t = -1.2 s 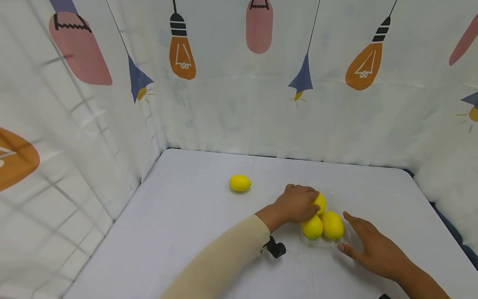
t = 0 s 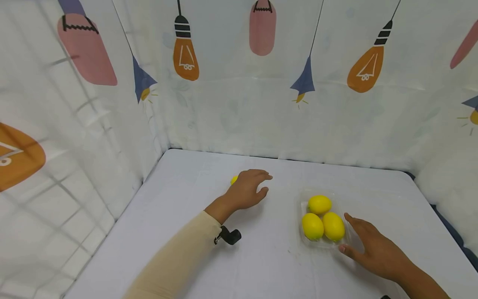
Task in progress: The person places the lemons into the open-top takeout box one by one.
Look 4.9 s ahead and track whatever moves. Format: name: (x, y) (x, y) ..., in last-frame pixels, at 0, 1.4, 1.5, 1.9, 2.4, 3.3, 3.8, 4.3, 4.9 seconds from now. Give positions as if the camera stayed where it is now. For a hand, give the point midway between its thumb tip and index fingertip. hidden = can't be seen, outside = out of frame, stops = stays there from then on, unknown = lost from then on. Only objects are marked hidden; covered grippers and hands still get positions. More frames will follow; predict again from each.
yellow lemon: (235, 180) (242, 185) (242, 185) (242, 185) (246, 187) (266, 192) (280, 193) (291, 194) (300, 194)
left hand: (263, 184) (237, 186) (237, 187) (237, 185) (241, 187) (262, 193) (276, 196) (288, 197) (300, 197)

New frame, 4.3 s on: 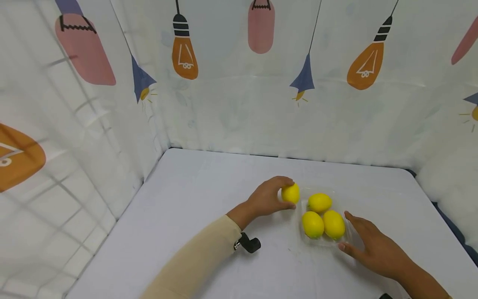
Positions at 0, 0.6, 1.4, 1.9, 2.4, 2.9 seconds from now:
yellow lemon: (291, 193) (300, 192) (310, 200) (310, 201) stops
left hand: (288, 196) (300, 195) (310, 200) (308, 199) (307, 204) (304, 204)

